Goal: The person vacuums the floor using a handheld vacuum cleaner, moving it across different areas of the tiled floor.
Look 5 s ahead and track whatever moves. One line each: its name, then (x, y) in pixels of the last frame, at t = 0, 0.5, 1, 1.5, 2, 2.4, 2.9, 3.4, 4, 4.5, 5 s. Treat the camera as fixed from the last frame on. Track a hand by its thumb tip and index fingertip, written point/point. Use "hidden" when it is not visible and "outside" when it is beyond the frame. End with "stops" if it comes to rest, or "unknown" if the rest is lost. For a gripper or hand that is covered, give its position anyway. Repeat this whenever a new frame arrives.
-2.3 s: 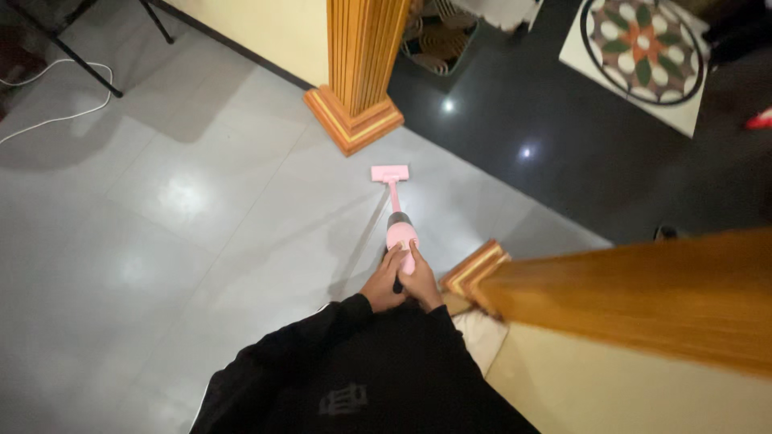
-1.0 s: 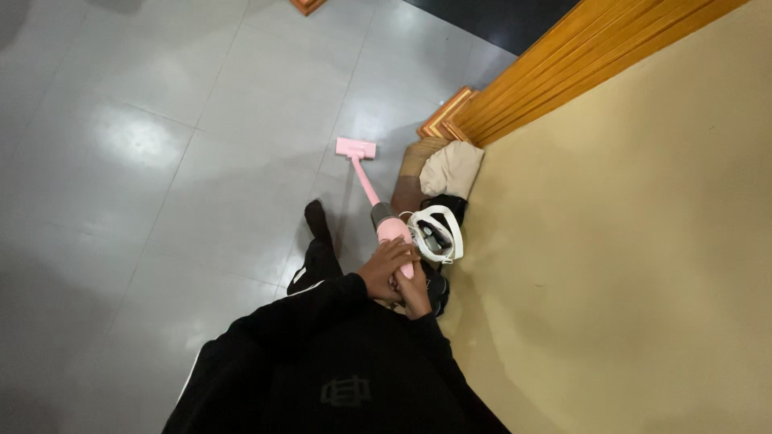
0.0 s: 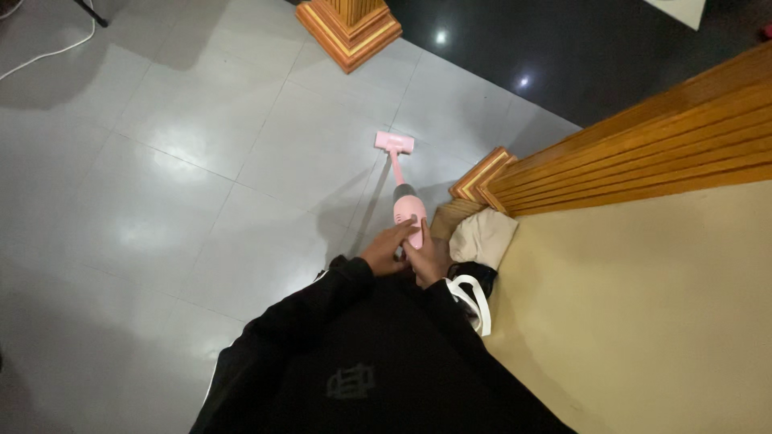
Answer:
pink handheld stick vacuum cleaner: (404, 194) (435, 108) (446, 50) (444, 62) (416, 146) (415, 213) (418, 275) (420, 269) (420, 194) (445, 110) (454, 90)
left hand: (409, 263)/(417, 229) (434, 169)/(453, 142) (457, 105)/(465, 77) (445, 113)/(456, 81) (404, 210)/(414, 167) (417, 287)/(431, 241) (420, 362)/(444, 318) (420, 349)/(443, 309) (416, 266)/(433, 226) (443, 174)/(456, 138) (460, 147)/(464, 114)
right hand: (402, 240)/(422, 219) (437, 153)/(450, 140) (448, 93)/(459, 80) (440, 96)/(459, 81) (403, 196)/(424, 173) (409, 260)/(430, 240) (417, 334)/(431, 314) (419, 323)/(441, 299) (415, 235)/(434, 219) (440, 152)/(456, 140) (452, 128)/(463, 116)

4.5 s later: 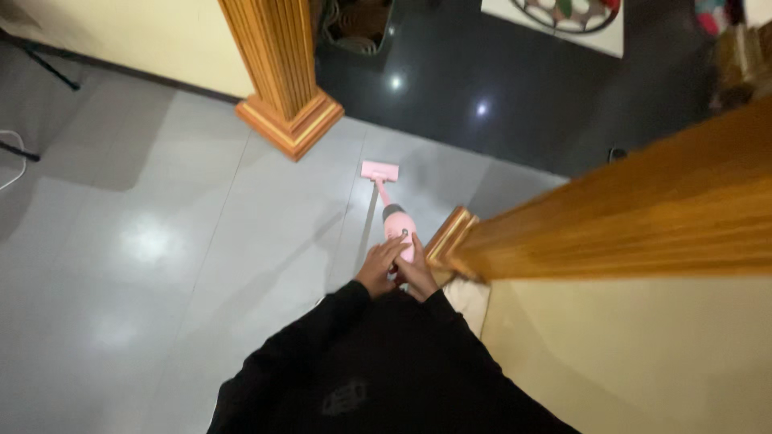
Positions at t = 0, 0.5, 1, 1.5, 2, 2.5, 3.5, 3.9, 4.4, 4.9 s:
pink handheld stick vacuum cleaner: (393, 213) (400, 191) (390, 221) (380, 301) (377, 387) outside outside outside outside (361, 404)
left hand: (402, 281)/(408, 244) (415, 250)/(413, 216) (401, 282)/(397, 250) (380, 383)/(389, 339) outside/(391, 430) outside outside outside outside outside
right hand: (396, 256)/(413, 236) (405, 229)/(417, 209) (391, 255)/(404, 237) (375, 340)/(394, 315) outside/(393, 406) outside outside outside outside outside/(382, 416)

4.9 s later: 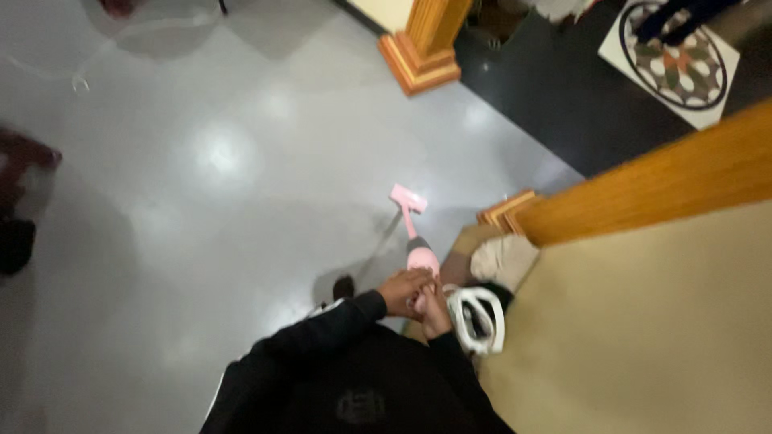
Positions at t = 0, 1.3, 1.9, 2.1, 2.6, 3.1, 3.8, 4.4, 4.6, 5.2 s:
pink handheld stick vacuum cleaner: (417, 246) (501, 118) (502, 119) (499, 119) (474, 125) (473, 129) (530, 96) (530, 100) (520, 101) (458, 155)
left hand: (421, 319)/(433, 281) (495, 162)/(512, 136) (498, 171)/(513, 141) (493, 172)/(510, 140) (449, 173)/(468, 138) (444, 166)/(473, 144) (514, 134)/(539, 104) (519, 138)/(544, 108) (509, 142)/(531, 110) (454, 204)/(464, 171)
right hand: (424, 280)/(426, 269) (501, 147)/(497, 143) (494, 149)/(499, 150) (493, 150)/(504, 146) (450, 155)/(470, 151) (458, 160)/(466, 168) (519, 125)/(529, 128) (523, 125)/(521, 128) (513, 122)/(510, 126) (450, 185)/(458, 182)

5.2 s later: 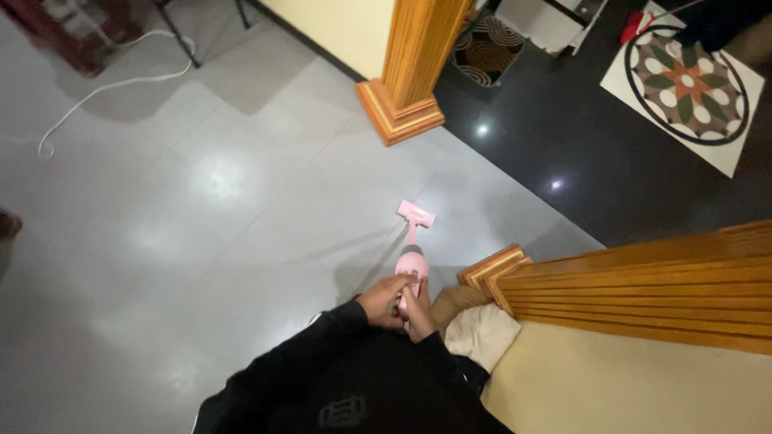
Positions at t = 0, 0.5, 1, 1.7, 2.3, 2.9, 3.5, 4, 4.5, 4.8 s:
pink handheld stick vacuum cleaner: (413, 252) (405, 305) (383, 402) (364, 373) (417, 294) (457, 214) (496, 167) (501, 170) (465, 205) (438, 229)
left hand: (404, 321)/(416, 279) (409, 388)/(425, 346) outside outside/(359, 405) (399, 372)/(421, 324) (435, 271)/(458, 239) (489, 212)/(496, 182) (503, 213)/(506, 183) (444, 258)/(462, 233) (408, 287)/(437, 259)
right hand: (407, 285)/(420, 274) (412, 355)/(419, 339) outside (331, 433)/(370, 402) (401, 339)/(427, 320) (443, 250)/(464, 240) (488, 192)/(490, 182) (504, 195)/(498, 188) (454, 242)/(457, 232) (425, 268)/(431, 262)

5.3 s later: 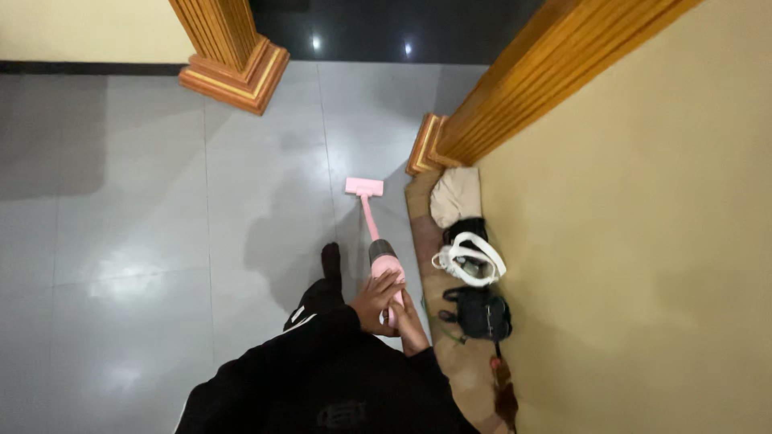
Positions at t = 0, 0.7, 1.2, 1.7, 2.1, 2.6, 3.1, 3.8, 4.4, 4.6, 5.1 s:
pink handheld stick vacuum cleaner: (381, 250) (383, 268) (380, 194) (386, 115) (392, 61) (391, 60) (398, 103) (391, 200) (410, 301) (415, 329) (411, 318)
left hand: (396, 333)/(403, 283) (398, 356)/(405, 304) (393, 264)/(397, 224) (403, 173)/(403, 137) (423, 102)/(410, 72) (420, 107)/(411, 75) (421, 151)/(418, 120) (409, 268)/(407, 229) (435, 390)/(442, 334) (445, 422)/(451, 367) (439, 408)/(440, 354)
right hand: (395, 301)/(400, 285) (396, 320)/(398, 305) (390, 237)/(391, 226) (398, 151)/(396, 144) (412, 95)/(406, 93) (411, 94)/(406, 92) (415, 139)/(410, 139) (402, 238)/(403, 229) (433, 351)/(426, 352) (440, 379)/(434, 371) (430, 367)/(427, 353)

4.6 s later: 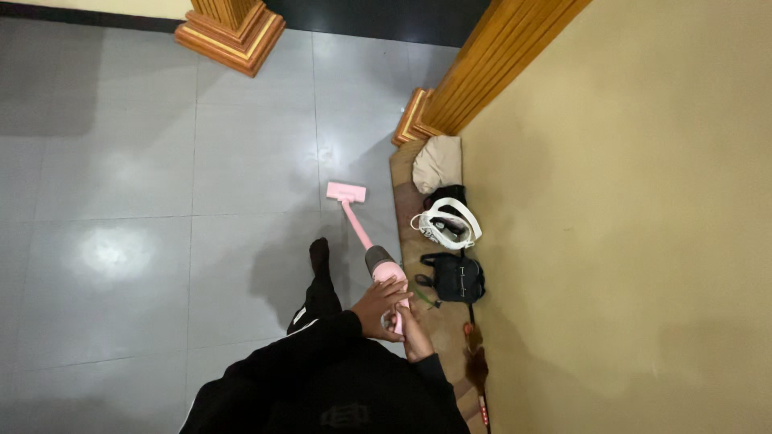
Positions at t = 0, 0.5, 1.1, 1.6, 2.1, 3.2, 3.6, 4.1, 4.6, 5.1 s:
pink handheld stick vacuum cleaner: (378, 258) (374, 245) (355, 163) (359, 115) (360, 42) (362, 125) (362, 167) (364, 231) (373, 306) (362, 275)
left hand: (401, 341)/(410, 293) (395, 326)/(399, 279) (375, 224)/(374, 177) (369, 168)/(372, 131) (388, 90)/(382, 55) (377, 175)/(379, 148) (387, 229)/(389, 186) (379, 309)/(391, 269) (382, 384)/(396, 345) (370, 355)/(369, 307)
right hand: (399, 305)/(395, 300) (389, 290)/(388, 280) (362, 196)/(379, 174) (363, 147)/(377, 132) (378, 68)/(383, 61) (368, 165)/(379, 151) (377, 205)/(385, 194) (372, 280)/(384, 263) (377, 351)/(385, 331) (355, 325)/(378, 294)

